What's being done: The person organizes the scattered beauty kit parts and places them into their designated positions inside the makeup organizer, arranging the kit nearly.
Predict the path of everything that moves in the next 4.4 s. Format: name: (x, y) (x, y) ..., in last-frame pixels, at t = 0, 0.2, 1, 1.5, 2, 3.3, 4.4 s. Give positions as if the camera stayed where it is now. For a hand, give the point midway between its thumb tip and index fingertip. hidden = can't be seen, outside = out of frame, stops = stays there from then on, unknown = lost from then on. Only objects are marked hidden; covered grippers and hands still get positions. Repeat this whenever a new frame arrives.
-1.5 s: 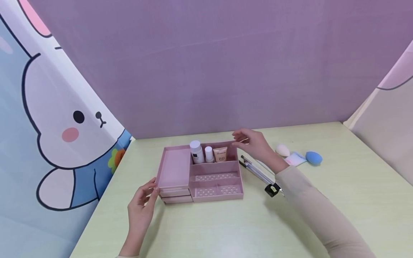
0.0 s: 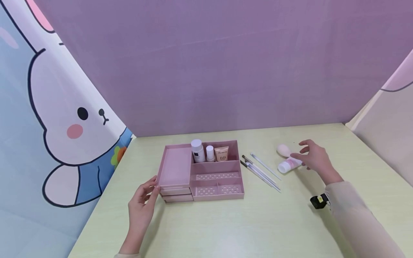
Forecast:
blue and pink cosmetic tube: (290, 164) (290, 164) (287, 168) (286, 170) (285, 169) (275, 161) (255, 155)
right hand: (295, 149) (295, 152) (290, 161) (290, 164) (289, 161) (279, 150) (256, 142)

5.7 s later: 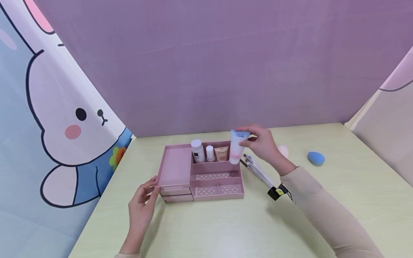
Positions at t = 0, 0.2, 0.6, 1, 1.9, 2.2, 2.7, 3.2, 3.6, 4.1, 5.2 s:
blue and pink cosmetic tube: (237, 146) (236, 146) (233, 145) (233, 147) (232, 150) stops
right hand: (237, 136) (235, 136) (231, 137) (231, 140) (230, 147) (229, 150) (229, 150) (237, 148) (248, 148) (263, 149) (284, 151)

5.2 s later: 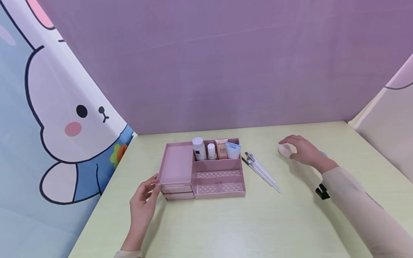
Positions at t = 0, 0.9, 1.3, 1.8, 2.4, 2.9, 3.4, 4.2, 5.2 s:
pale pink makeup sponge: (285, 150) (285, 151) (284, 151) (279, 152) (272, 158) (263, 162) (254, 166) (239, 172) (219, 181)
right hand: (286, 150) (284, 151) (283, 151) (277, 153) (269, 159) (260, 163) (250, 168) (237, 174) (216, 182)

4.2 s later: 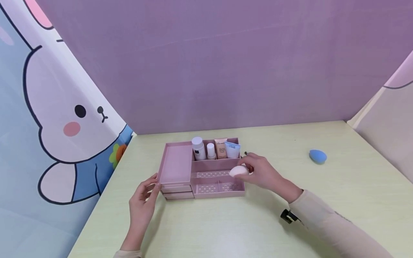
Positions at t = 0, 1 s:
pale pink makeup sponge: (238, 171) (218, 180)
right hand: (236, 173) (215, 182)

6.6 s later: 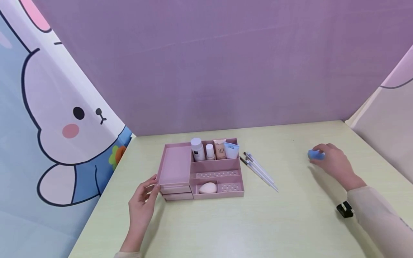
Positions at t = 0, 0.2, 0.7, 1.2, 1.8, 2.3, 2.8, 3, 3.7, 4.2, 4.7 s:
blue makeup sponge: (316, 155) (316, 155) (317, 154) (318, 154) (316, 153) (305, 152) (294, 154) (290, 155) (275, 162) (265, 168) (256, 171)
right hand: (311, 156) (313, 156) (317, 156) (319, 155) (315, 154) (304, 153) (294, 156) (291, 157) (276, 163) (266, 171) (258, 175)

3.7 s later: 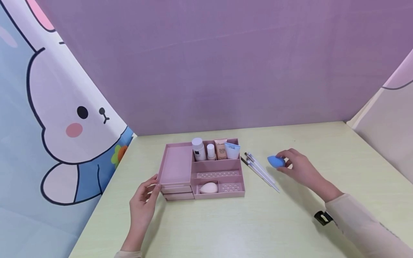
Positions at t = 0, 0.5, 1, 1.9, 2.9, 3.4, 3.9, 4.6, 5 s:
blue makeup sponge: (276, 162) (266, 168) (257, 172) (239, 179) (230, 186) stops
right hand: (277, 164) (267, 171) (259, 175) (241, 183) (228, 188) (228, 187) (233, 179) (247, 174) (253, 174)

